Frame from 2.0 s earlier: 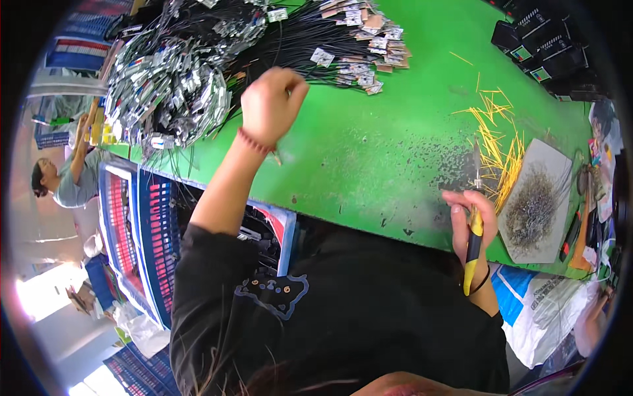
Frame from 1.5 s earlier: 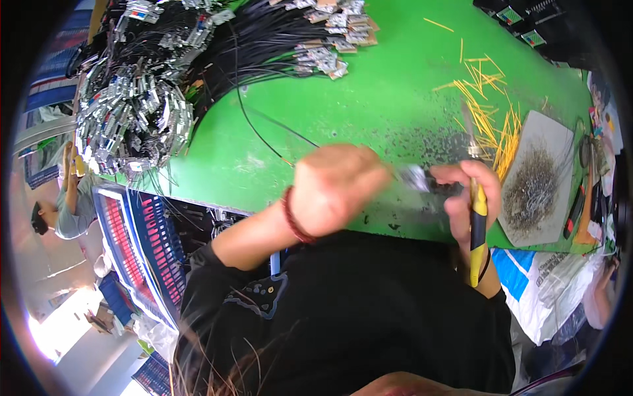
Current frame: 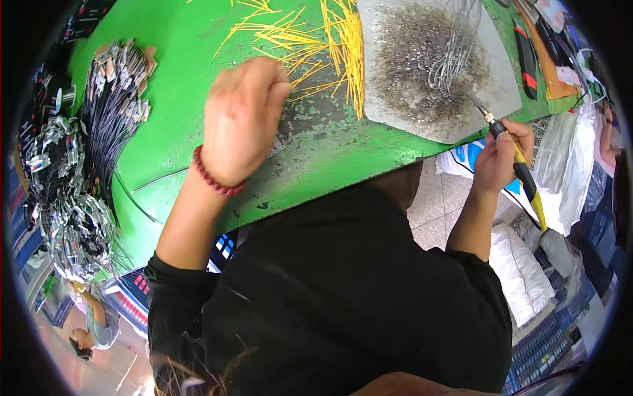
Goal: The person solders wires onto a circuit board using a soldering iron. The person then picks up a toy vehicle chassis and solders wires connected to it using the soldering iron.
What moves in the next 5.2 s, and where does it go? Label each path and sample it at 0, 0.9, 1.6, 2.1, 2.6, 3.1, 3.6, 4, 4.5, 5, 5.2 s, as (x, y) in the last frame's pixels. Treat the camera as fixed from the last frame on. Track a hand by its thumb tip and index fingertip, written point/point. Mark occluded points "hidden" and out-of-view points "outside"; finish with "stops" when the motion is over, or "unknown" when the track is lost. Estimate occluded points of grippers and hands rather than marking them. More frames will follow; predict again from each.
yellow and black soldering iron: (514, 158) (516, 153) (381, 173) (371, 174) (378, 174) (423, 170) (467, 165) (453, 164) (471, 163) (411, 176) (388, 174)
small circuit board with black cable: (274, 145) (274, 145) (261, 146) stops
left hand: (286, 84)/(280, 83) (249, 126)/(247, 123) (267, 154)/(263, 154) (267, 152)/(262, 155) (267, 152)/(263, 155) (263, 154)/(260, 155) (313, 87)/(309, 83) (286, 99)/(280, 97) (331, 74)/(327, 72) (255, 149)/(250, 148) (267, 147)/(262, 150)
right hand: (500, 133)/(504, 123) (501, 123)/(503, 117) (349, 173)/(358, 151) (339, 173)/(346, 151) (348, 177)/(359, 150) (396, 165)/(408, 142) (448, 146)/(458, 127) (435, 147)/(445, 129) (456, 146)/(468, 126) (387, 167)/(398, 144) (359, 166)/(364, 149)

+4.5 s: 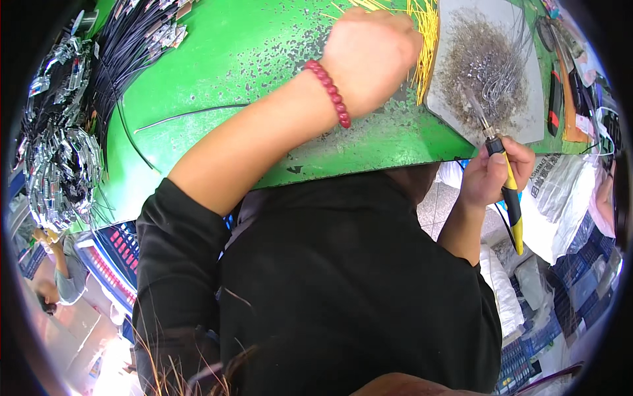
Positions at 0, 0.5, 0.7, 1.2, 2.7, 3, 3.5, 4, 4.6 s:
yellow and black soldering iron: (504, 173) (460, 171) (440, 164) (436, 162) (436, 154) (433, 153) (461, 142) (435, 116) (437, 112)
short yellow wire: hidden hidden hidden hidden (324, 109) (325, 108) (313, 120) stops
left hand: (403, 56)/(400, 53) (309, 104)/(306, 101) (317, 107)/(314, 108) (322, 102)/(317, 105) (312, 110)/(308, 109) (313, 106)/(311, 106) (276, 99)/(267, 95) (118, 57)/(112, 67) (81, 64)/(83, 63)
right hand: (497, 155)/(506, 142) (441, 157)/(452, 139) (414, 149)/(420, 134) (410, 146)/(418, 132) (408, 145)/(418, 128) (404, 144)/(415, 125) (430, 120)/(436, 102) (403, 97)/(414, 77) (411, 96)/(419, 78)

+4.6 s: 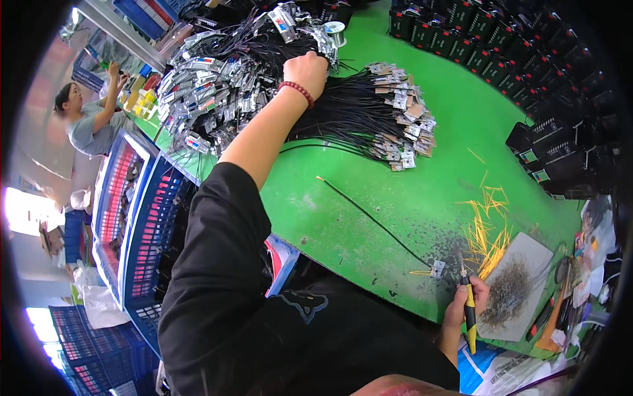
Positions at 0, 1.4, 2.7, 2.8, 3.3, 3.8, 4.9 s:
yellow and black soldering iron: (469, 301) (519, 271) (460, 294) (466, 295) (476, 300) (469, 301) (469, 320)
silver metal strips with black wires: (318, 42) (467, 205) (370, 177) stops
left hand: (317, 70)/(316, 70) (465, 211)/(462, 200) (444, 261)/(461, 251) (445, 269)/(453, 262) (437, 265)/(441, 263) (438, 270)/(440, 270) (433, 265)/(434, 266)
right hand: (462, 287)/(471, 280) (511, 234)/(527, 224) (449, 273)/(457, 265) (449, 276)/(463, 267) (464, 281)/(480, 272) (451, 282)/(472, 277) (461, 309)/(467, 303)

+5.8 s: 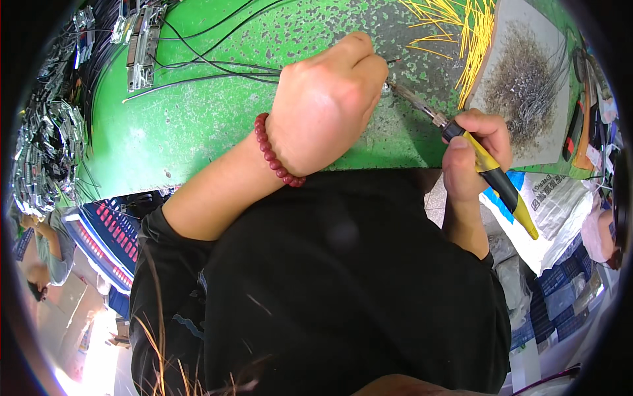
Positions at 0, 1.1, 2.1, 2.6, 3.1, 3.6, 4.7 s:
yellow and black soldering iron: (479, 156) (480, 157) (487, 165) (491, 102) (493, 131) (471, 152) (483, 154)
left hand: (370, 80)/(370, 81) (367, 73)/(365, 73) (372, 72)/(365, 73) (374, 78)/(386, 69) (378, 76)/(373, 72) (384, 108)/(385, 108) (371, 59)/(367, 62)
right hand: (449, 138)/(458, 122) (454, 137)/(462, 120) (472, 148)/(479, 127) (432, 63)/(455, 19) (434, 88)/(479, 59) (411, 115)/(456, 85) (455, 133)/(470, 120)

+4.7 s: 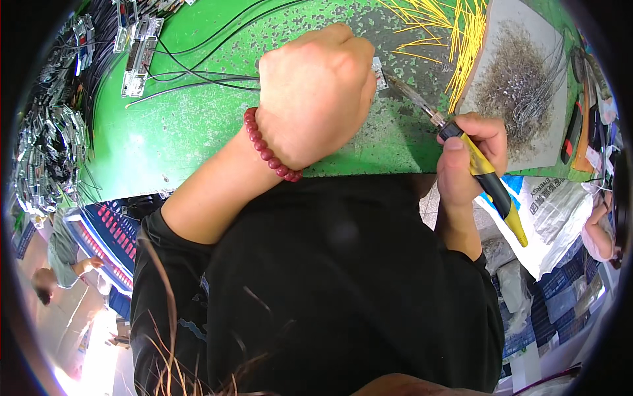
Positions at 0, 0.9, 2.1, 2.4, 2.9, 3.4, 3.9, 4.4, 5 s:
yellow and black soldering iron: (473, 158) (473, 157) (472, 159) (471, 158) (475, 158) (470, 155) (479, 160) (470, 157) (463, 170)
left hand: (358, 65)/(354, 69) (360, 65)/(353, 69) (361, 66)/(354, 67) (363, 60)/(350, 61) (371, 60)/(353, 61) (375, 61)/(357, 59) (371, 58)/(353, 57) (357, 72)/(353, 67) (352, 90)/(357, 82)
right hand: (444, 138)/(460, 124) (452, 139)/(468, 126) (449, 140)/(465, 126) (443, 136)/(460, 122) (450, 136)/(465, 124) (441, 129)/(456, 119) (465, 140)/(474, 128) (439, 138)/(466, 116) (438, 146)/(451, 132)

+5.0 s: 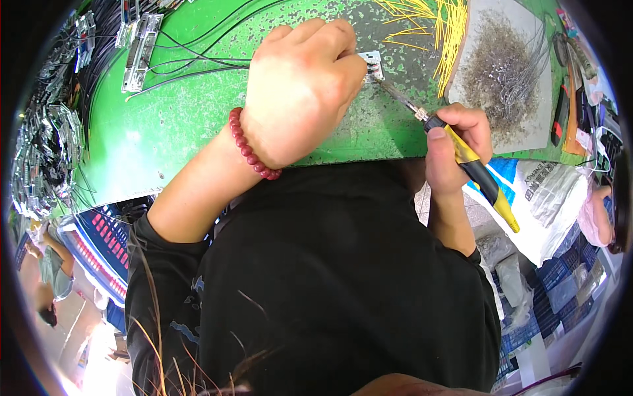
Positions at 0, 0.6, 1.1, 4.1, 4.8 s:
right hand: (431, 127)/(442, 114) (424, 122)/(437, 111) (447, 129)/(453, 116) (424, 134)/(448, 123) (425, 136)/(451, 123)

